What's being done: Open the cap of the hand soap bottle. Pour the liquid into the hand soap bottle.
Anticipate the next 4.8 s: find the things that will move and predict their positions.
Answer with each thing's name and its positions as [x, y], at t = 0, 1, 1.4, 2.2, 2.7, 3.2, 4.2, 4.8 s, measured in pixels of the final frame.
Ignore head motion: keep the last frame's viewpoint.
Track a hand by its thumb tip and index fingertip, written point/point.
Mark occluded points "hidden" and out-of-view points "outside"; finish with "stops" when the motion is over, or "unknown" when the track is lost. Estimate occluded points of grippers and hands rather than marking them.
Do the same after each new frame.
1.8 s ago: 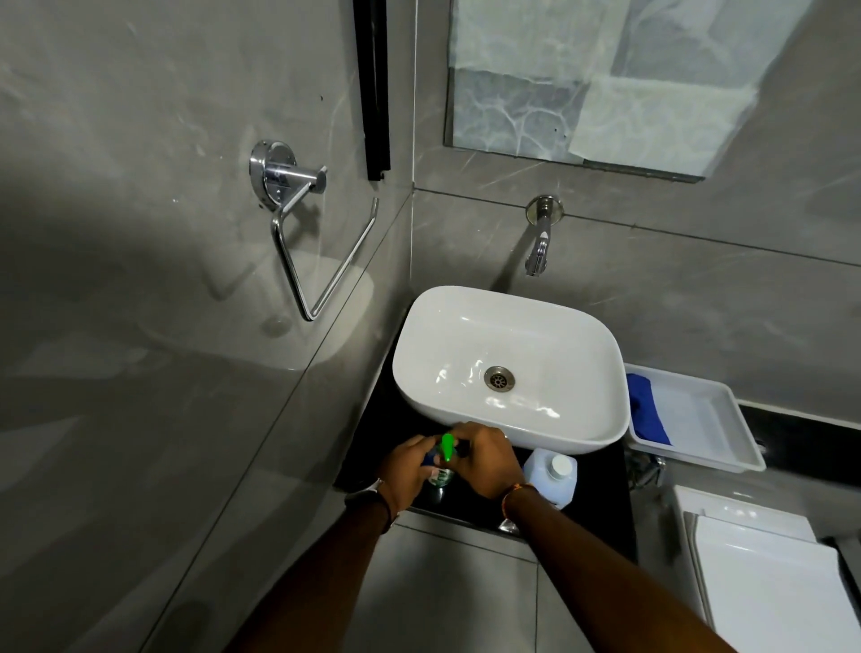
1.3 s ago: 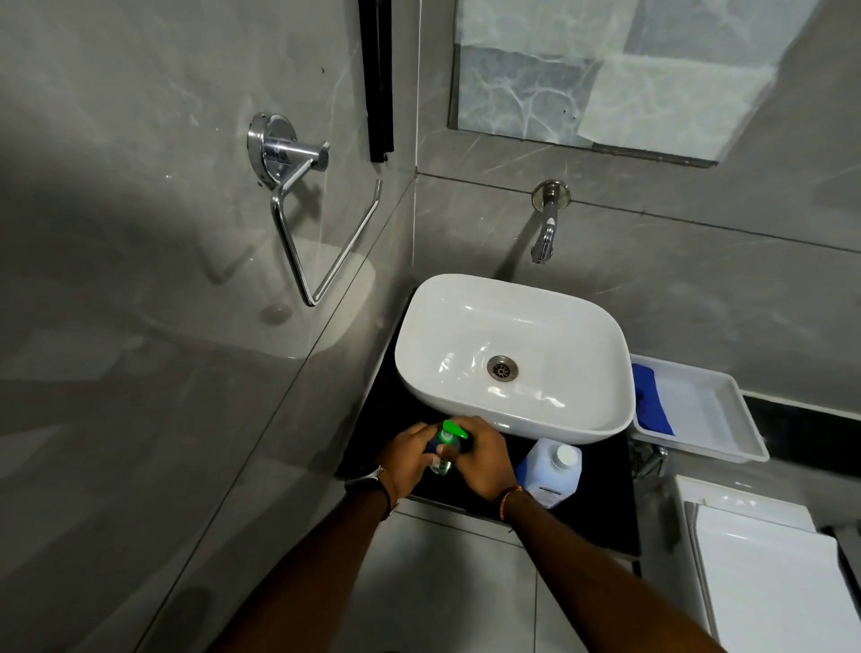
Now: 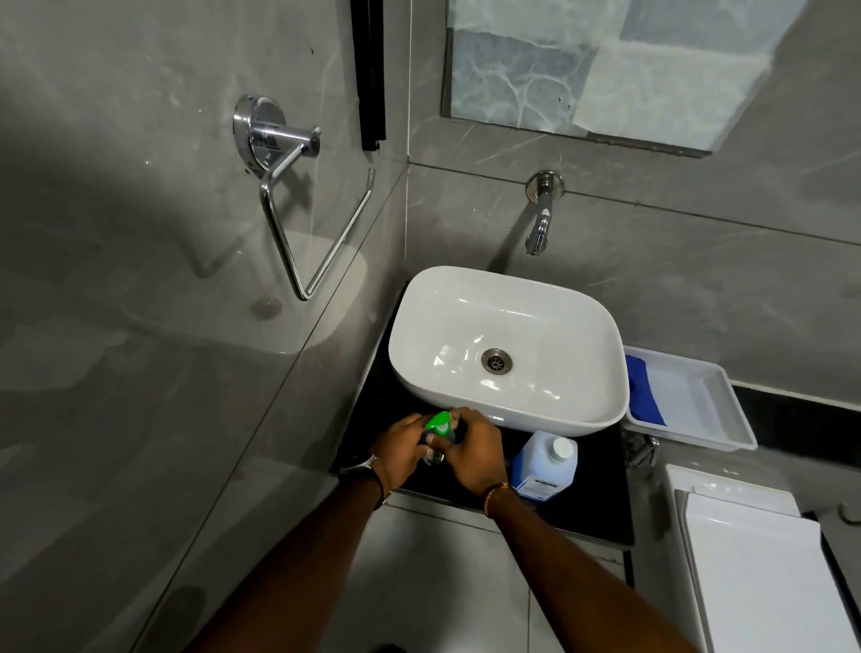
green pump cap with tube: [440, 425] [474, 411] [458, 427] [509, 479] stops
small white screw cap: [561, 448] [561, 448] [561, 448] [561, 448] [561, 448] [566, 450] [568, 449] [536, 428]
left hand: [426, 451]/[435, 427] [426, 446]/[434, 414] [427, 447]/[433, 414] [456, 475]/[450, 432] [548, 458]/[550, 422] [570, 463]/[571, 438] [564, 459]/[582, 432] [544, 427]/[547, 418]
right hand: [430, 441]/[443, 427] [467, 416]/[471, 408] [470, 446]/[470, 439] [479, 513]/[486, 494] [547, 509]/[573, 450] [544, 488]/[566, 447] stops

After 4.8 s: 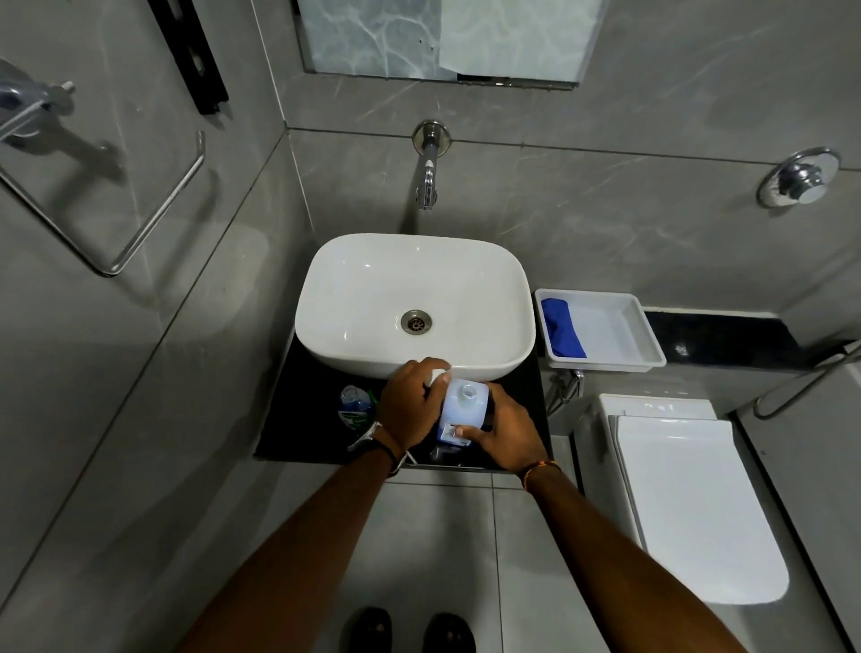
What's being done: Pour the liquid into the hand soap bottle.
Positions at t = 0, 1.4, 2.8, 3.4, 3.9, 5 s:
small clear hand soap bottle: [355, 405] [355, 405] [385, 409] [388, 411] [394, 410] [400, 405]
large translucent soap refill bottle: [463, 412] [466, 411] [440, 395] [447, 394] [459, 391] [469, 382]
small white screw cap: [436, 377] [428, 421] stops
left hand: [443, 374]/[446, 366] [424, 445]/[424, 423] [398, 425]/[388, 389] [406, 426]/[396, 391] [412, 427]/[399, 390] [417, 422]/[405, 387]
right hand: [454, 430]/[474, 389] [459, 430]/[478, 391] [425, 419]/[448, 372] [440, 422]/[448, 369] [452, 423]/[453, 369] [451, 408]/[454, 362]

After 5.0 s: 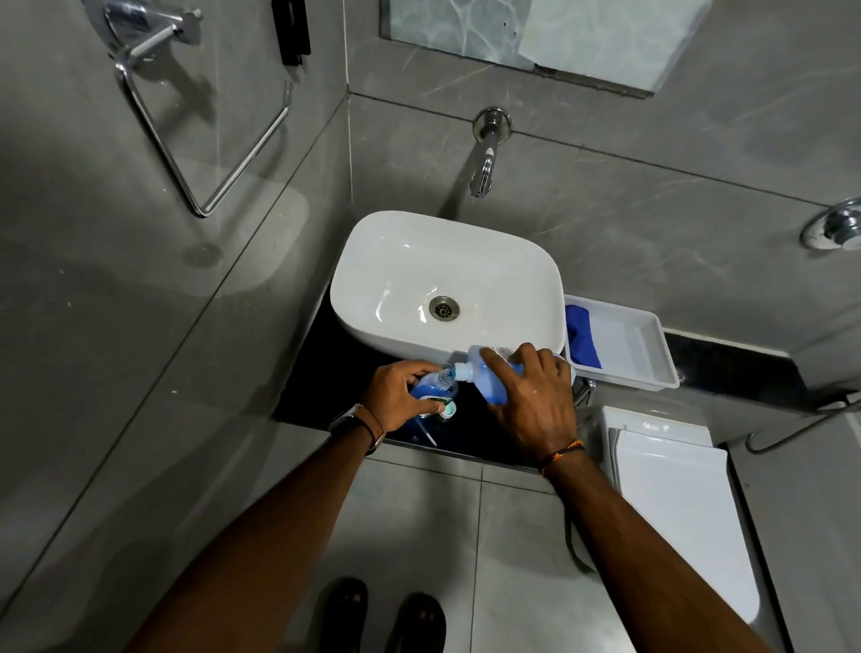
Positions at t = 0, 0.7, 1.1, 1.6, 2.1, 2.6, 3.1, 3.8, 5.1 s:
small clear hand soap bottle: [433, 388] [435, 382] [434, 382] [430, 380] [429, 378] [427, 375] stops
large translucent soap refill bottle: [506, 376] [508, 369] [507, 369] [504, 367] [503, 366] [500, 362] stops
right hand: [482, 398]/[492, 353] [485, 391]/[493, 347] [486, 393]/[491, 347] [484, 393]/[488, 346] [484, 393]/[487, 345] [483, 387]/[484, 340] stops

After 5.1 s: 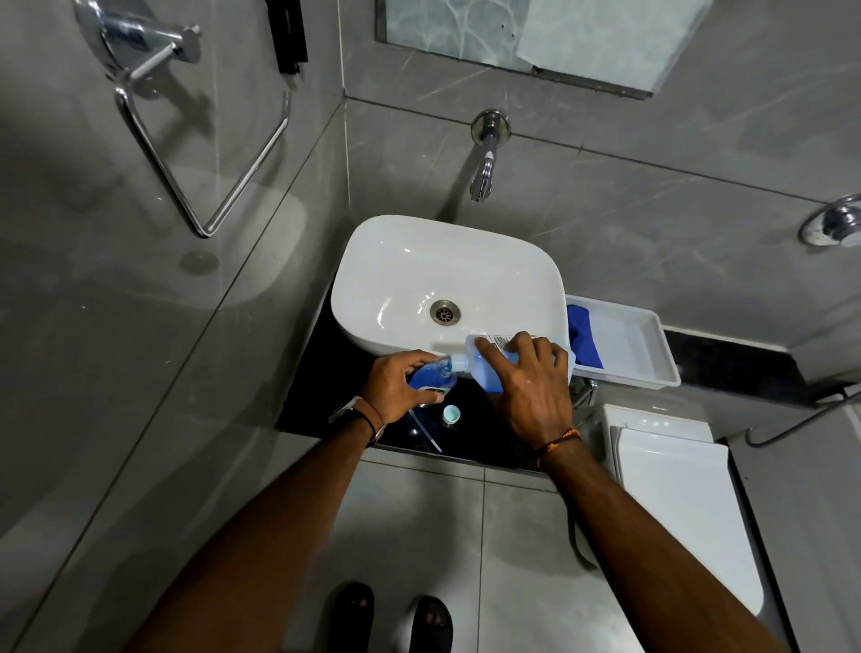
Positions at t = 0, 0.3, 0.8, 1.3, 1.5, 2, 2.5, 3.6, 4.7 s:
small clear hand soap bottle: [432, 377] [430, 373] [430, 372] [430, 372] [431, 372] [431, 373] [433, 375] [433, 373] [374, 392]
large translucent soap refill bottle: [506, 364] [506, 359] [505, 356] [506, 356] [507, 356] [508, 358] [510, 359] [510, 355] [507, 397]
left hand: [446, 399]/[438, 362] [444, 394]/[436, 359] [444, 392]/[436, 358] [445, 392]/[436, 358] [444, 392]/[436, 358] [445, 392]/[435, 358] [446, 395]/[436, 360] [445, 394]/[437, 359] [378, 411]/[372, 378]
right hand: [493, 394]/[490, 343] [491, 386]/[487, 339] [492, 385]/[487, 337] [494, 385]/[487, 336] [494, 386]/[487, 336] [495, 388]/[487, 337] [492, 388]/[489, 338] [497, 384]/[488, 335] [499, 420]/[517, 383]

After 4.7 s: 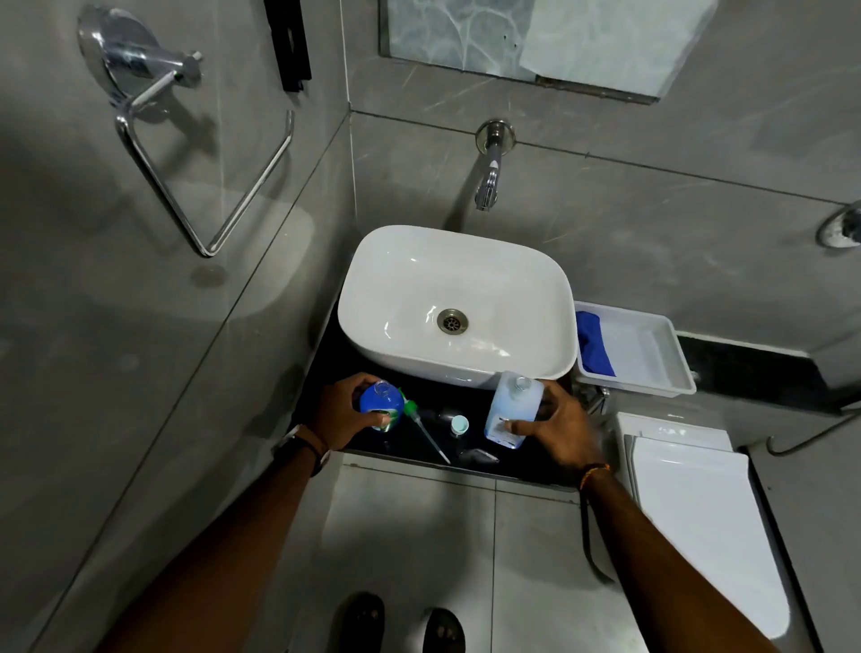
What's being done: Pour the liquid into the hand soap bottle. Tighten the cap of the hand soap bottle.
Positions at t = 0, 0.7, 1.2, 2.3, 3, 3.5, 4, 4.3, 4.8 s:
green pump cap with tube: [412, 411] [412, 411] [388, 396] [369, 326] [341, 366] [346, 375] [350, 380] stops
large translucent soap refill bottle: [514, 409] [499, 409] [495, 404] stops
left hand: [385, 423]/[378, 390] [382, 431]/[375, 395] [380, 434]/[374, 394] [367, 431]/[366, 399] stops
right hand: [507, 432]/[525, 394] [500, 452]/[517, 401] [411, 417]/[409, 408] [393, 347]/[403, 329] [372, 394]/[373, 386] [378, 410]/[378, 401] [366, 413]/[372, 394] [367, 416]/[375, 400] [374, 416]/[381, 392]

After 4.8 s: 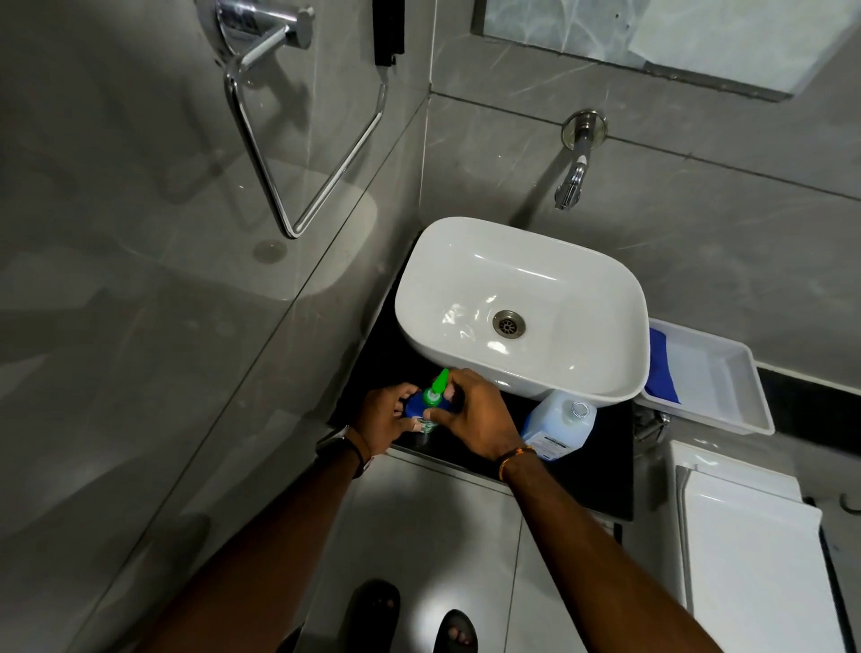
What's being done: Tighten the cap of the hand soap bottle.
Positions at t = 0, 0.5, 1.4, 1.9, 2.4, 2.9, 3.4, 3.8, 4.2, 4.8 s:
small clear hand soap bottle: [422, 411] [422, 410] [424, 409] [422, 410] [424, 409] [427, 410] [426, 409] [423, 409] [422, 409] [400, 396]
green pump cap with tube: [436, 390] [438, 395] [438, 395] [432, 390] [435, 388] [435, 387] [437, 388] [438, 388] [435, 391] [399, 373]
left hand: [419, 429]/[416, 395] [419, 430]/[417, 396] [420, 428]/[419, 395] [420, 430]/[419, 397] [419, 427]/[419, 394] [417, 426]/[420, 396] [417, 422]/[419, 396] [420, 424]/[421, 398] [419, 422]/[420, 395] [394, 408]/[392, 382]
right hand: [424, 416]/[434, 393] [430, 415]/[430, 389] [428, 413]/[427, 388] [420, 410]/[438, 387] [426, 410]/[425, 387] [438, 392]/[431, 363] [431, 390]/[441, 381] [432, 387]/[433, 387] [435, 373]/[423, 382] [411, 366]/[393, 353]

